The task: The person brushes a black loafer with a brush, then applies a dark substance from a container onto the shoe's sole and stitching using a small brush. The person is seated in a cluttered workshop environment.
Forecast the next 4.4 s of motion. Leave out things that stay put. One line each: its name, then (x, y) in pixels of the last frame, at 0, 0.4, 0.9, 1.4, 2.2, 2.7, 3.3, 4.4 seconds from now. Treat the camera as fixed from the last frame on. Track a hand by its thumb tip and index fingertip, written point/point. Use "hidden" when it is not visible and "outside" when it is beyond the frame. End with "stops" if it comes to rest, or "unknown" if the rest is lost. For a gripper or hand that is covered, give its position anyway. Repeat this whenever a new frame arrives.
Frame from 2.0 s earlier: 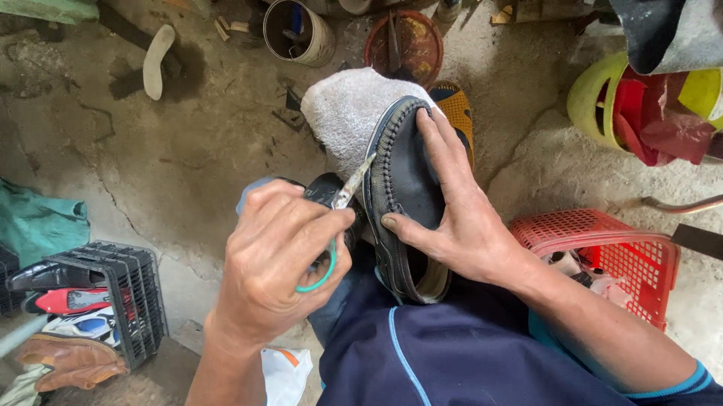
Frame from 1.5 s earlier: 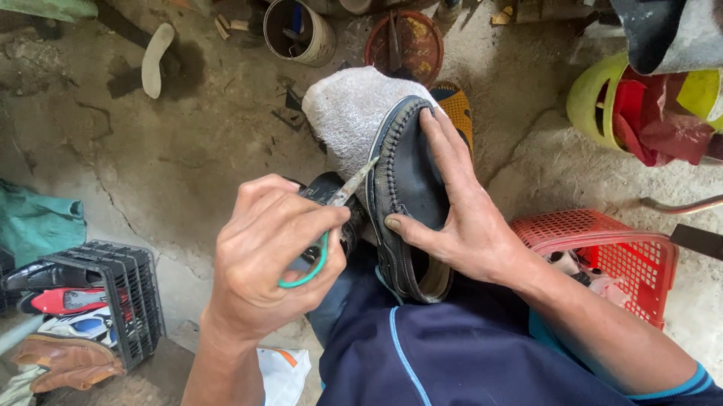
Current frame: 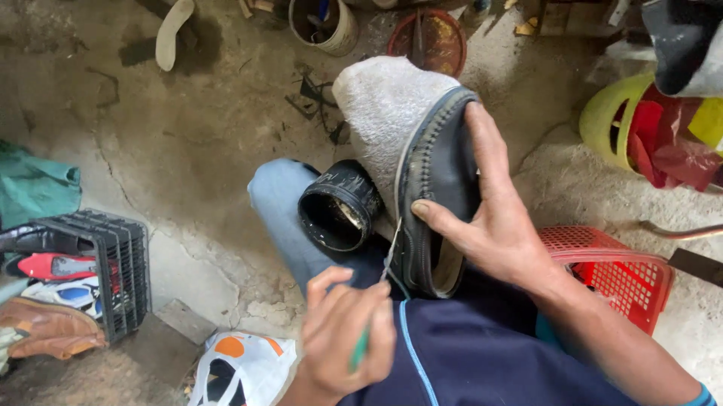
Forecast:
green-handled scissor blade: (378, 288) (301, 268) (315, 244) (295, 259) (365, 226) (389, 193) (392, 212) (395, 292)
left hand: (383, 304)/(386, 291) (307, 273)/(303, 266) (321, 243)/(320, 237) (280, 266)/(300, 276) (362, 240)/(360, 227) (390, 205)/(386, 195) (397, 231)/(391, 217) (398, 314)/(394, 297)
right hand: (421, 206)/(471, 110) (423, 206)/(474, 107) (421, 202)/(471, 105) (422, 203)/(474, 106) (418, 205)/(471, 109) (418, 204)/(472, 108) (414, 203)/(467, 110) (434, 208)/(502, 120)

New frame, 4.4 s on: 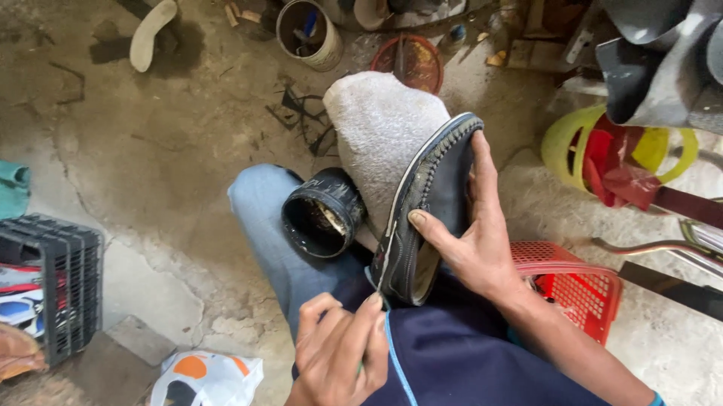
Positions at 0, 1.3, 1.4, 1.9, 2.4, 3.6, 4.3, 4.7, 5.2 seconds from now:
black leather loafer: (427, 205) (433, 206) (435, 206) (445, 210) (433, 207) stops
green-handled scissor blade: (377, 293) (393, 280) (387, 295) (388, 255) (375, 246) (384, 271) (375, 233) (387, 208) (392, 205)
left hand: (380, 315)/(377, 298) (397, 298)/(396, 282) (388, 316)/(384, 299) (386, 280)/(374, 244) (378, 262)/(369, 250) (389, 287)/(386, 277) (377, 253)/(372, 243) (388, 221)/(387, 212) (391, 218)/(392, 207)
right hand: (414, 215)/(477, 135) (424, 214)/(483, 137) (432, 211)/(486, 139) (429, 231)/(504, 145) (407, 225)/(478, 146) (412, 228)/(472, 147) (404, 226)/(467, 146) (409, 226)/(456, 153) (407, 227)/(455, 155)

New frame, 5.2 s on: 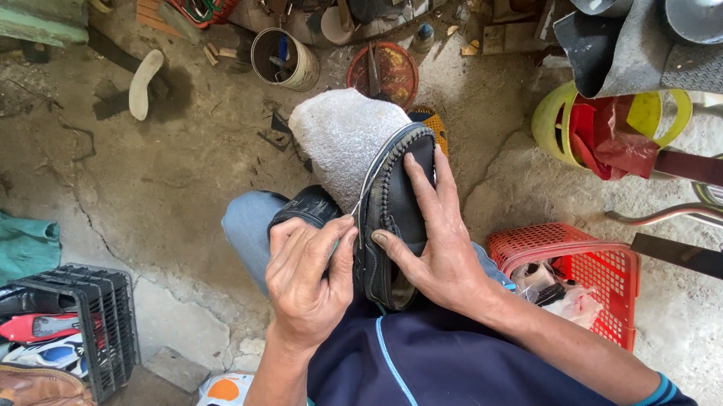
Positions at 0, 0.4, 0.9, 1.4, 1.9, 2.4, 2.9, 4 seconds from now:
green-handled scissor blade: (349, 220) (356, 249) (369, 277) (353, 306) (273, 279) (279, 265) (243, 332) (350, 255)
left hand: (350, 232)/(348, 222) (363, 272)/(356, 255) (376, 301)/(374, 286) (361, 326)/(361, 308) (277, 284)/(273, 275) (285, 267)/(283, 263) (210, 353)/(230, 338) (357, 270)/(352, 260)

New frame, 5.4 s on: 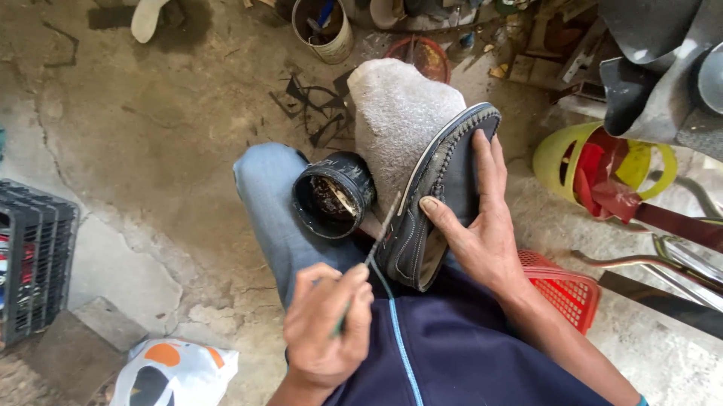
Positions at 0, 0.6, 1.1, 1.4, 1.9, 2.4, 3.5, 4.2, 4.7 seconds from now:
black leather loafer: (438, 194) (451, 195) (456, 195) (450, 195) (447, 196) (455, 208) (438, 187) (446, 182) (440, 189)
green-handled scissor blade: (366, 265) (404, 222) (430, 215) (423, 232) (407, 255) (401, 228) (348, 258) (415, 181) (404, 168)
left hand: (364, 290)/(361, 269) (407, 252)/(399, 226) (427, 247)/(431, 219) (412, 260)/(422, 236) (406, 291)/(409, 261) (394, 249)/(395, 233) (339, 262)/(343, 254) (432, 165)/(416, 185) (412, 148)/(399, 168)
right hand: (427, 201)/(479, 134) (433, 204)/(489, 140) (441, 206)/(499, 147) (438, 204)/(494, 142) (445, 200)/(490, 136) (468, 219)/(504, 161) (453, 226)/(441, 223) (466, 216)/(445, 203) (469, 228)/(446, 214)

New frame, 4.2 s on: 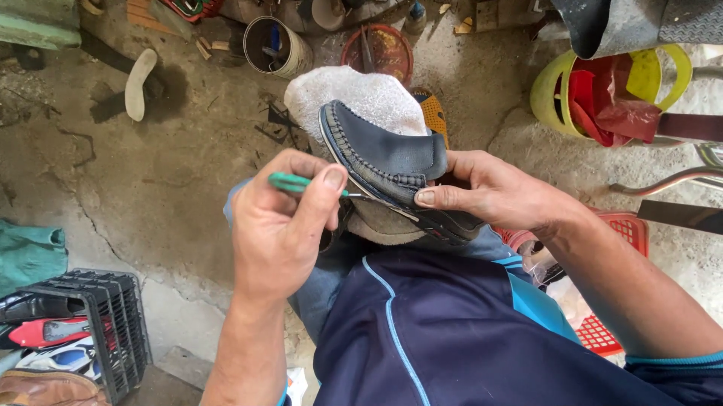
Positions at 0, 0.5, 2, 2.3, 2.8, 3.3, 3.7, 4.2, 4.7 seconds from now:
black leather loafer: (393, 171) (388, 180) (412, 155) (403, 166) (403, 168) (407, 167) (395, 193) (390, 211) (388, 208)
green-handled scissor blade: (328, 189) (319, 180) (210, 198) (322, 197) (337, 179) (363, 227) (270, 304) (268, 303) (278, 294)
left hand: (337, 171)/(334, 192) (317, 159)/(317, 179) (192, 220)/(188, 190) (322, 212)/(325, 193) (343, 183)/(345, 165) (369, 248)/(369, 228) (285, 323)/(268, 314) (278, 321)/(263, 309) (283, 310)/(276, 301)
right hand: (419, 199)/(401, 191) (423, 211)/(405, 202) (407, 204)/(400, 178) (394, 202)/(394, 186) (380, 198)/(383, 186) (395, 201)/(393, 183) (409, 249)/(400, 224) (417, 278)/(414, 262) (412, 275)/(411, 260)

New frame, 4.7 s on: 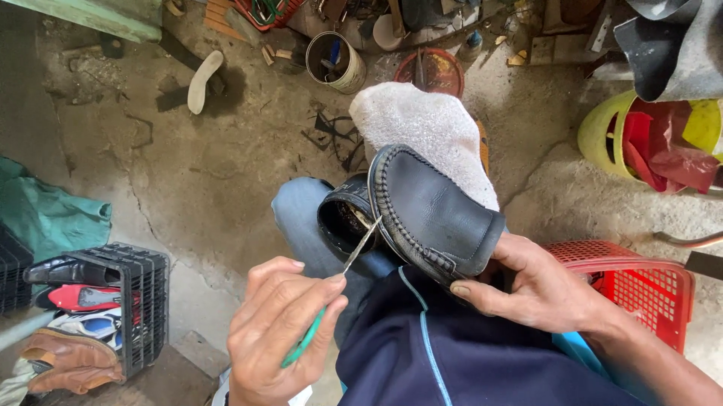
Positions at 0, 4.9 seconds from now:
right hand: (456, 287)/(455, 273) outside

